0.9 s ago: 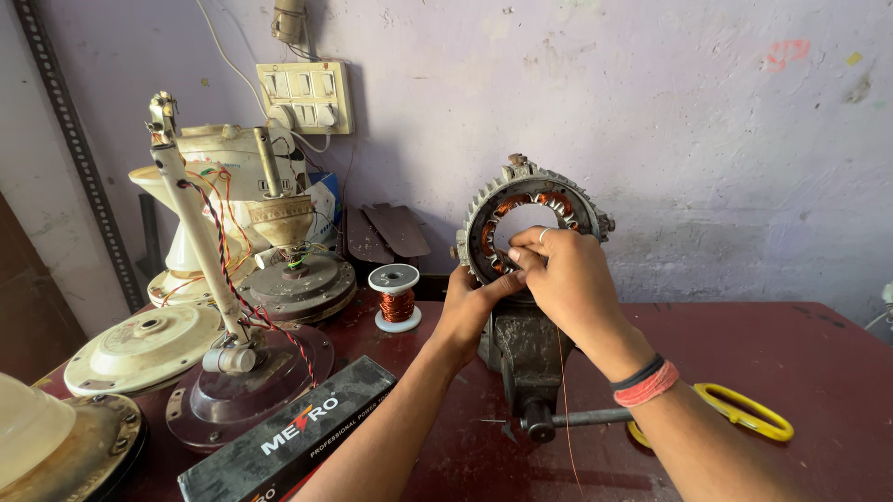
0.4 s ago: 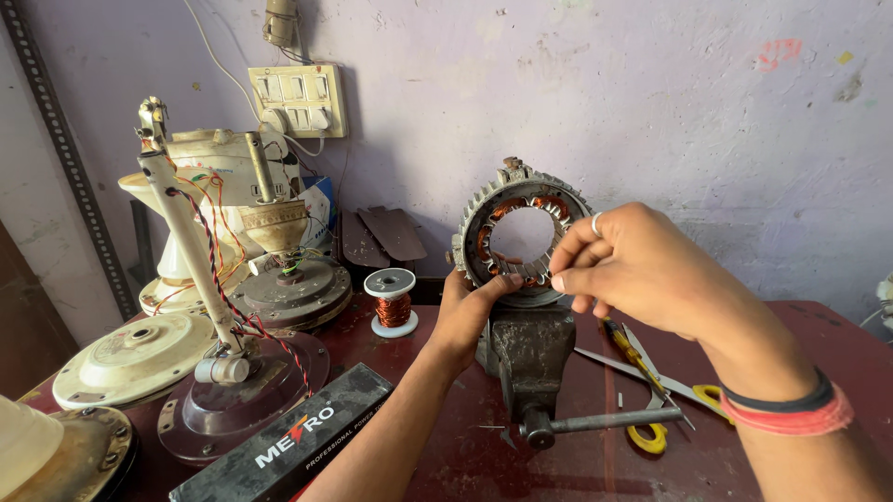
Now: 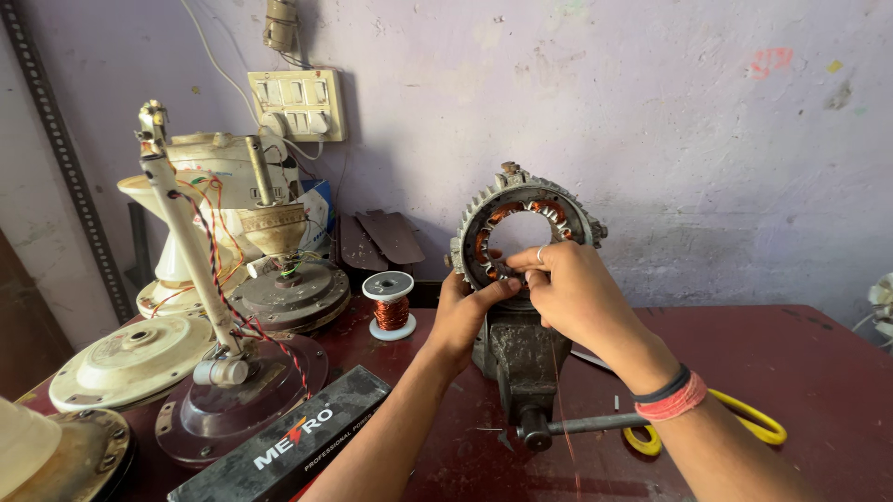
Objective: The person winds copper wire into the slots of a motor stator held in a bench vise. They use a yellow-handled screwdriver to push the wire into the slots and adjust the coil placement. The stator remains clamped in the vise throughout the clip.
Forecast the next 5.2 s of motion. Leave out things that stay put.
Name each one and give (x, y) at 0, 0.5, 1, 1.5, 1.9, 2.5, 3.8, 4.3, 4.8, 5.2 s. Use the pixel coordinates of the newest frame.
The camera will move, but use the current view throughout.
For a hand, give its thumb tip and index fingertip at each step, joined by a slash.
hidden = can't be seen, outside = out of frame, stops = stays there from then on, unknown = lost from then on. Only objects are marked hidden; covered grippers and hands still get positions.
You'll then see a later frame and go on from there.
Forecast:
thin copper wire strand: (555, 365) (555, 402) (532, 280) (530, 363) (551, 360) (550, 361) (498, 371) stops
left hand: (512, 285)/(500, 256) (511, 288)/(510, 271) (513, 287)/(508, 264) (514, 289)/(499, 254) (516, 290)/(497, 250) (518, 289)/(496, 252) (524, 293)/(498, 259) (519, 286)/(494, 253) (522, 290)/(496, 251) (519, 294)/(490, 247)
right hand: (529, 268)/(508, 260) (533, 276)/(511, 243) (544, 272)/(538, 260) (532, 266)/(510, 254) (599, 229)/(587, 213) (554, 280)/(542, 238) (536, 292)/(540, 240) (532, 296)/(530, 252) (535, 291)/(540, 241) (537, 285)/(534, 254)

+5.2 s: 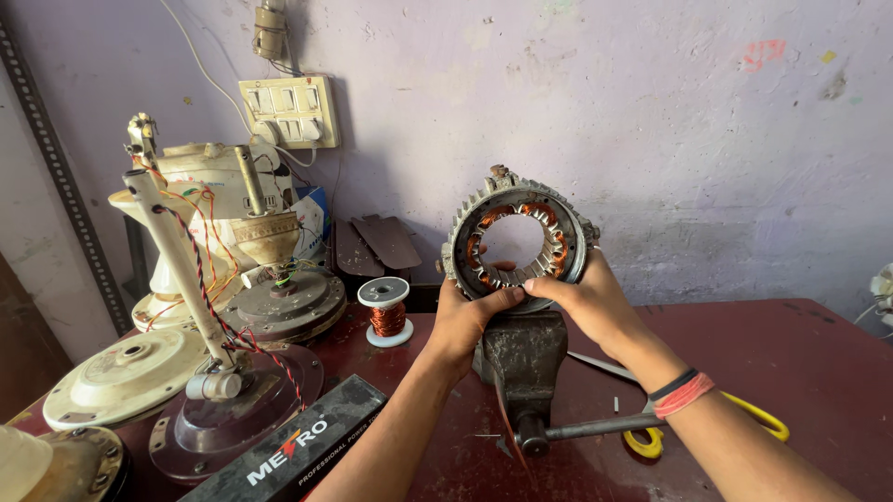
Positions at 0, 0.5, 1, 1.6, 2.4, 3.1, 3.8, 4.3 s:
thin copper wire strand: (495, 376) (496, 375) (488, 382) (494, 379) (496, 380) (572, 377) (565, 373) (576, 369)
left hand: (516, 296)/(486, 249) (519, 289)/(488, 250) (518, 293)/(499, 261) (515, 290)/(493, 258) (511, 291)/(490, 262) (502, 283)/(489, 263) (501, 290)/(489, 264) (504, 292)/(492, 264)
right hand: (534, 287)/(531, 255) (534, 295)/(533, 235) (529, 291)/(532, 244) (529, 297)/(525, 256) (468, 359)/(487, 371) (541, 263)/(544, 282) (530, 256)/(528, 269) (519, 294)/(515, 288)

